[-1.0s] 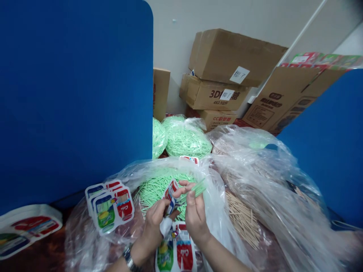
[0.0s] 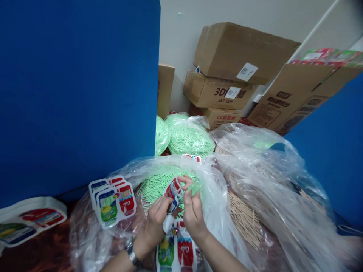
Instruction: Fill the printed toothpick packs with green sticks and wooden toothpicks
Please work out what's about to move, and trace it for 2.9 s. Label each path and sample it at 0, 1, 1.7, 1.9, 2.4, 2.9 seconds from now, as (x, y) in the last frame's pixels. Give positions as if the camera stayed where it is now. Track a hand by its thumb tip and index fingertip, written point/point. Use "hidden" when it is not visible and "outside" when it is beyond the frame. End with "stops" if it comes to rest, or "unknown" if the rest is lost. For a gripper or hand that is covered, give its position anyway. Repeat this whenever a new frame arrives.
printed green and red toothpick pack: (174, 198) (174, 203) (162, 212) (158, 222) (116, 215) (122, 201)
left hand: (174, 209)/(176, 207) (170, 210)/(168, 206) (163, 214)/(162, 208) (155, 223)/(154, 222) (111, 207)/(97, 195) (163, 246)/(168, 239)
right hand: (188, 189)/(180, 188) (184, 187)/(181, 184) (173, 200)/(174, 202) (174, 211)/(171, 205) (186, 235)/(186, 221) (185, 226)/(183, 215)

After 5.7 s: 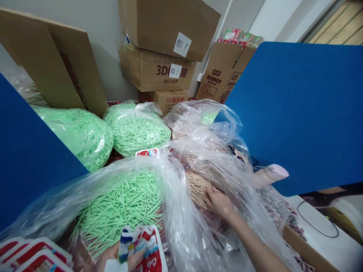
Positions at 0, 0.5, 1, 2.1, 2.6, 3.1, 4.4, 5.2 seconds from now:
printed green and red toothpick pack: hidden hidden (150, 222) hidden (198, 224) (179, 232) (132, 250) (137, 257)
bunch of wooden toothpicks: hidden hidden hidden (218, 184) (211, 191) (209, 190) hidden hidden

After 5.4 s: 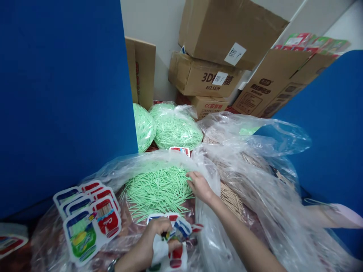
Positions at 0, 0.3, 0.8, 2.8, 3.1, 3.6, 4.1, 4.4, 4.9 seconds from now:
printed green and red toothpick pack: (180, 230) (184, 230) (183, 228) (178, 239) (168, 231) (168, 211) (165, 213) (164, 204) (158, 213)
bunch of green sticks: hidden hidden hidden (185, 192) (190, 192) (199, 185) (185, 198) hidden hidden
left hand: (178, 243)/(170, 246) (184, 241)/(179, 248) (182, 243)/(172, 248) (178, 252)/(166, 259) (171, 235)/(159, 244) (166, 217)/(157, 228) (164, 215)/(159, 227) (161, 215)/(158, 224) (156, 214)/(154, 220)
right hand: (187, 180)/(184, 178) (186, 183)/(181, 182) (184, 184)/(180, 182) (183, 201)/(181, 201) (186, 183)/(184, 185) (195, 185)/(187, 187) (178, 199)/(170, 200) (176, 207)/(173, 183) (170, 205)/(164, 185)

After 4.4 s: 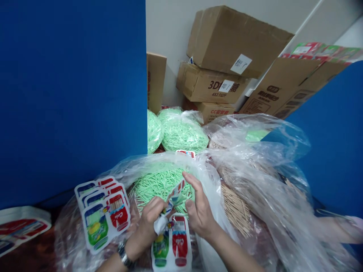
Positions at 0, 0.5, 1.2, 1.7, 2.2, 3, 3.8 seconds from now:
printed green and red toothpick pack: (173, 200) (168, 208) (165, 203) (169, 207) (170, 213) (171, 198) (115, 230)
left hand: (169, 211)/(167, 219) (165, 210)/(163, 216) (161, 213)/(159, 218) (163, 218)/(163, 220) (166, 216)/(164, 221) (160, 206)/(160, 209) (114, 231)/(111, 226)
right hand: (184, 202)/(182, 180) (179, 201)/(174, 182) (176, 201)/(175, 203) (188, 192)/(183, 178) (179, 206)/(175, 196) (184, 194)/(181, 195) (179, 227)/(178, 212)

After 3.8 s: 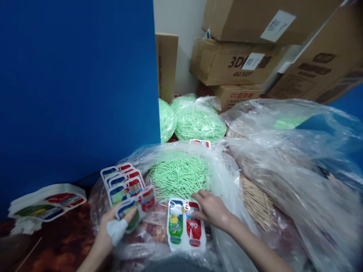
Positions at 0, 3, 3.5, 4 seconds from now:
printed green and red toothpick pack: (135, 208) hidden hidden (131, 198)
printed green and red toothpick pack: (185, 224) (200, 204) (308, 215) (233, 201)
left hand: (134, 209)/(132, 204) (209, 214)/(204, 213) (307, 226)/(296, 218) (234, 210)/(225, 209)

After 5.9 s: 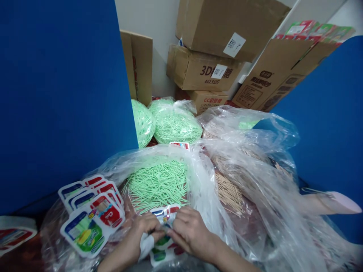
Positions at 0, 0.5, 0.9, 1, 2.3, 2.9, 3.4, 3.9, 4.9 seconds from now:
printed green and red toothpick pack: (164, 225) (177, 245) (179, 248) (178, 247) (180, 252) (183, 246) (176, 222) (167, 207) (162, 196)
bunch of green sticks: hidden hidden hidden hidden hidden (180, 174) (182, 168) (182, 160) (192, 168)
left hand: (161, 231)/(154, 241) (171, 257)/(162, 255) (176, 268)/(168, 258) (175, 268)/(168, 257) outside/(165, 259) (177, 268)/(168, 257) (169, 239)/(164, 241) (163, 218)/(152, 223) (160, 204)/(156, 212)
right hand: (169, 230)/(175, 235) (186, 191)/(184, 189) (187, 191)/(184, 191) (186, 192)/(184, 192) (180, 194)/(178, 195) (180, 172)/(177, 176) (180, 166)/(179, 169) (180, 162)/(175, 163) (187, 170)/(182, 168)

